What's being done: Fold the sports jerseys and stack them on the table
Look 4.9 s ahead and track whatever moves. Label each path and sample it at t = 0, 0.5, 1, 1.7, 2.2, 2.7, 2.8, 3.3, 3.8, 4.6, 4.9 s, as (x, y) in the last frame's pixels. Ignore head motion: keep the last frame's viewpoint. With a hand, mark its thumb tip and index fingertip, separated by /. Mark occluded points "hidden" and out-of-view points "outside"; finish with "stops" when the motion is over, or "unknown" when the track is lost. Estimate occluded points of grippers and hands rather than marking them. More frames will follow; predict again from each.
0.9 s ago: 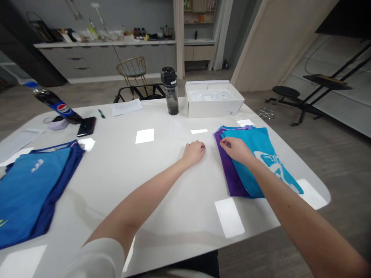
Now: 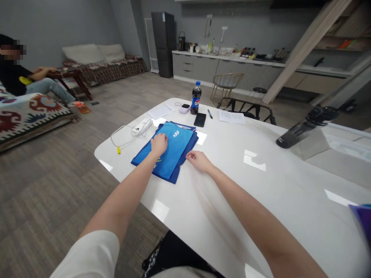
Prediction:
blue Yantai Marathon jersey: (167, 151) (174, 152) (217, 182) (267, 207) (244, 204) (236, 197) (236, 196) (234, 188) (241, 187) (239, 188) (237, 190)
left hand: (167, 139)/(167, 139) (202, 170)/(203, 173) (218, 166)/(207, 156) (279, 172)/(281, 175) (252, 174)/(251, 164) (228, 152)/(227, 154) (219, 153)/(216, 149) (204, 139)/(206, 140) (227, 158)/(229, 159) (228, 145)/(224, 137) (217, 138)/(214, 138)
right hand: (187, 158)/(186, 158) (200, 163)/(197, 158) (263, 235)/(265, 244) (284, 261)/(290, 274) (259, 233)/(262, 221) (262, 188)/(261, 185) (252, 179)/(254, 175) (280, 175)/(276, 175) (288, 185)/(293, 176) (315, 179)/(322, 180) (300, 176)/(301, 180)

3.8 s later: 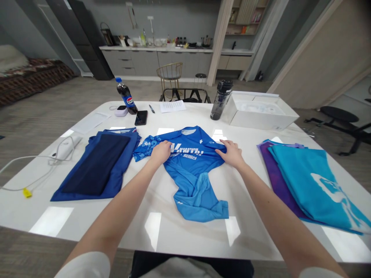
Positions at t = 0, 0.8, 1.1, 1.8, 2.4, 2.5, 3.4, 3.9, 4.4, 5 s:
blue Yantai Marathon jersey: (190, 167) (191, 167) (191, 169) (202, 158) (202, 163) (200, 165) (202, 183) (204, 194) (203, 188) (201, 184)
left hand: (169, 147)/(173, 146) (171, 134)/(166, 127) (159, 131)/(158, 131) (197, 147)/(198, 147) (177, 182)/(182, 182) (165, 187)/(172, 185) (182, 243)/(174, 240) (175, 254)/(164, 252) (159, 235)/(148, 237) (162, 148)/(157, 144)
right hand: (218, 149)/(221, 141) (235, 137)/(240, 136) (228, 138)/(230, 141) (218, 143)/(218, 142) (225, 194)/(228, 196) (227, 207)/(225, 202) (242, 234)/(242, 233) (247, 238)/(255, 248) (242, 225)/(248, 232) (222, 165)/(221, 158)

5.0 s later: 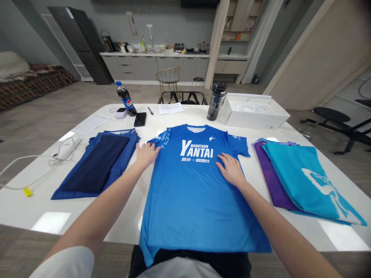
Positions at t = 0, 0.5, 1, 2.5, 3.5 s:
left hand: (160, 147)/(155, 144) (165, 138)/(160, 135) (167, 129)/(162, 131) (178, 142)/(175, 133) (186, 146)/(185, 140)
right hand: (218, 162)/(217, 156) (227, 138)/(229, 136) (222, 130)/(225, 131) (215, 143)/(218, 135) (208, 148)/(208, 143)

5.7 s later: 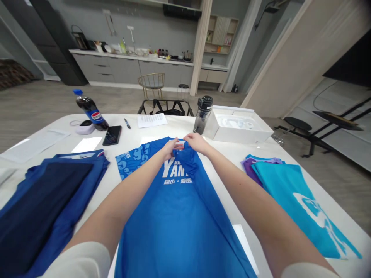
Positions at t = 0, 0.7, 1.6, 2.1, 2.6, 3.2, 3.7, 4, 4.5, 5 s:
blue Yantai Marathon jersey: (177, 205) (173, 200) (173, 226) (175, 233) (177, 248) (170, 264) (171, 246) (172, 227) (170, 206) (171, 204)
right hand: (186, 138)/(186, 141) (192, 137)/(192, 138) (195, 201)/(196, 197) outside outside outside outside (194, 193)/(195, 193) (191, 142)/(190, 140) (180, 137)/(179, 135)

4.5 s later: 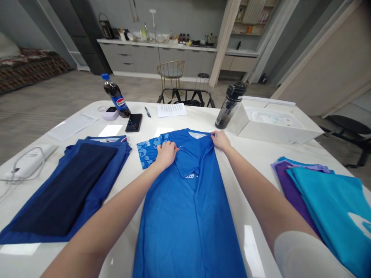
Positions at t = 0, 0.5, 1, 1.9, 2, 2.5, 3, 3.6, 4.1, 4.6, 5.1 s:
blue Yantai Marathon jersey: (187, 199) (188, 198) (187, 193) (193, 197) (194, 197) (201, 195) (201, 218) (204, 231) (206, 251) (205, 247) (207, 250)
left hand: (177, 148)/(175, 149) (156, 143)/(155, 139) (151, 141)/(148, 146) (188, 135)/(188, 135) (186, 133)/(186, 133) (185, 134)/(186, 129) (195, 164)/(195, 152) (181, 256)/(167, 249) outside outside outside
right hand: (212, 136)/(212, 134) (201, 130)/(200, 127) (176, 131)/(174, 131) (207, 155)/(209, 155) (210, 151)/(211, 151) (216, 139)/(216, 138) (203, 174)/(204, 162) (198, 233)/(189, 220) (189, 259)/(184, 253) outside outside

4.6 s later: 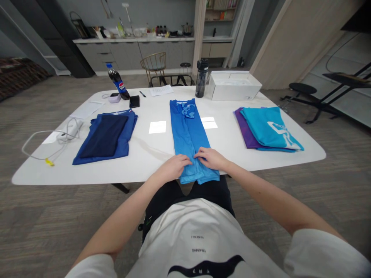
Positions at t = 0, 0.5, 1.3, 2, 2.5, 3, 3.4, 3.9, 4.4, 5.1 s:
blue Yantai Marathon jersey: (190, 139) (191, 139) (189, 120) (188, 117) (186, 119) (185, 119) (185, 113) (185, 112) (187, 116) (192, 146)
left hand: (184, 166)/(193, 166) (177, 173)/(188, 175) (177, 115)/(179, 120) (179, 105)/(179, 107) (173, 101)/(173, 100) (183, 104)/(183, 102) (183, 112)/(185, 110) (185, 127)/(181, 120) (173, 132)/(176, 135) (176, 127)/(173, 124)
right hand: (199, 158)/(194, 158) (214, 164)/(205, 170) (201, 117)/(200, 119) (197, 105)/(198, 109) (193, 99)/(193, 101) (184, 103)/(184, 101) (187, 109)/(186, 106) (191, 126)/(190, 120) (204, 132)/(203, 134) (203, 128)/(206, 124)

